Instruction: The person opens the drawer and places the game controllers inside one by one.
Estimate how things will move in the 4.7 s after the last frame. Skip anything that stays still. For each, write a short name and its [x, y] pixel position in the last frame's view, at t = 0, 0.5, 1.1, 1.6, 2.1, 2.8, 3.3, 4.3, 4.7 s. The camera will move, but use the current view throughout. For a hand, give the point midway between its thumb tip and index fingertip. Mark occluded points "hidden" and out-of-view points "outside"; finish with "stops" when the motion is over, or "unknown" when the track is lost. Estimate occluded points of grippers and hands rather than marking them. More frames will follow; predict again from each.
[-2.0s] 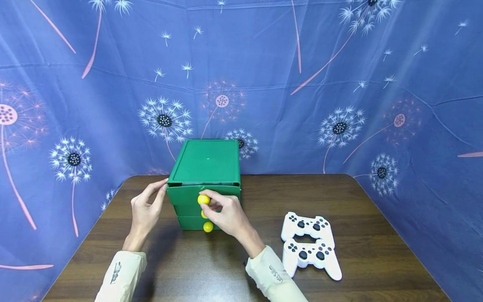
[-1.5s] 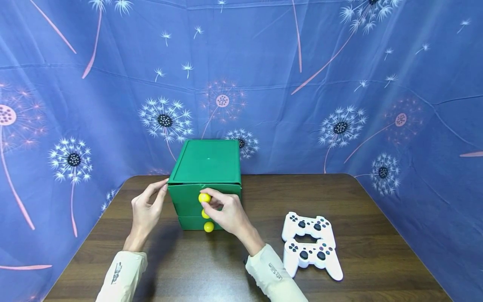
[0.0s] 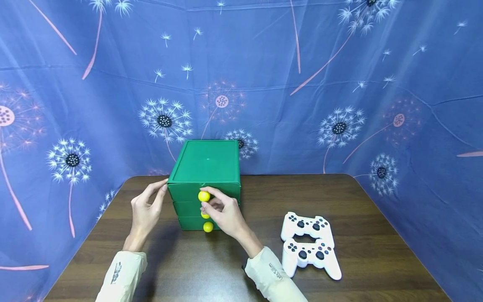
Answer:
green drawer with yellow knob: [206, 210] [206, 210] [206, 210] [206, 210] [207, 209] [206, 215] [205, 219] [205, 226] [204, 229]
right hand: [203, 199] [215, 206] [208, 218] [206, 217] [204, 217] [205, 223] [204, 228] [203, 235] [202, 238]

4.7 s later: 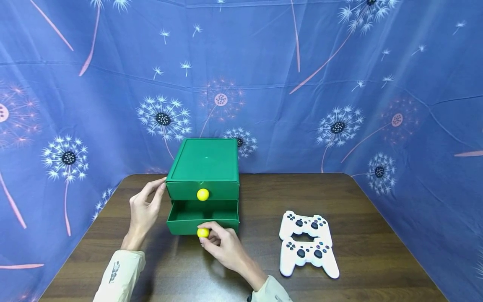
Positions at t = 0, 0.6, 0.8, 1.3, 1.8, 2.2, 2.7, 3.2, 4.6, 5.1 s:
green drawer with yellow knob: [203, 227] [203, 230] [203, 231] [203, 234] [202, 237] [202, 240] [201, 243] [201, 246] [199, 251] [199, 250]
right hand: [201, 237] [201, 240] [200, 242] [200, 244] [200, 248] [199, 251] [199, 254] [199, 258] [207, 265] [263, 247]

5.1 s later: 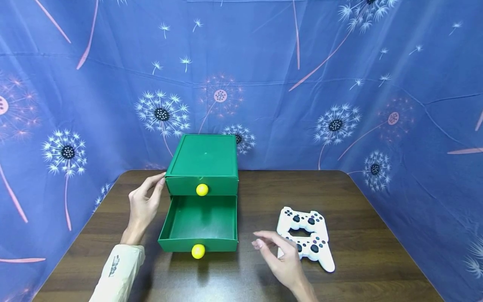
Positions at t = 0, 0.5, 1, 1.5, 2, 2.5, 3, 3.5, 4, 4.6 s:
right hand: [262, 241] [309, 229] [333, 224] [335, 225] [333, 228] [329, 228] [326, 227] stops

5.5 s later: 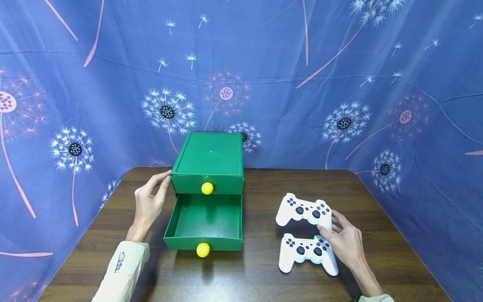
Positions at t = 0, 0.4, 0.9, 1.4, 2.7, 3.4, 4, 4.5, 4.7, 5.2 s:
white game controller: [307, 209] [304, 208] [296, 208] [286, 209] [251, 211] [238, 212] [232, 213] [226, 213] stops
right hand: [333, 220] [329, 220] [322, 219] [312, 219] [278, 218] [264, 218] [256, 215] [249, 214] stops

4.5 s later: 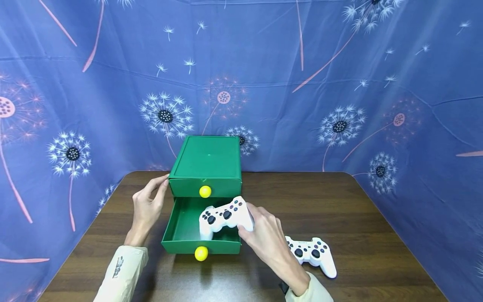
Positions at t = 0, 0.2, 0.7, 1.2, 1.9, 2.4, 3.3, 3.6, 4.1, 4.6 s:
white game controller: [224, 216] [224, 215] [224, 214] [216, 217] [211, 215] [211, 216] [209, 222] [208, 216] stops
right hand: [247, 217] [246, 216] [244, 216] [236, 218] [230, 216] [231, 218] [230, 223] [226, 235] [208, 258] [200, 263]

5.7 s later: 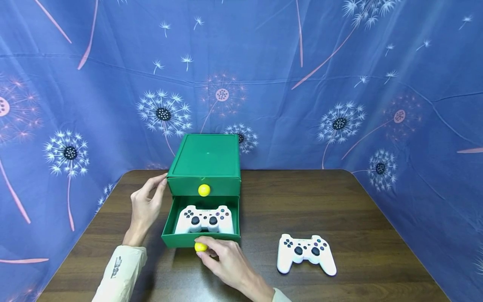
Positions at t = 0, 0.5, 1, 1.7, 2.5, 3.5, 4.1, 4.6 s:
green drawer with yellow knob: [202, 240] [202, 236] [202, 227] [204, 218] [205, 212] [205, 206] stops
right hand: [199, 252] [200, 246] [200, 237] [202, 226] [203, 219] [204, 213] stops

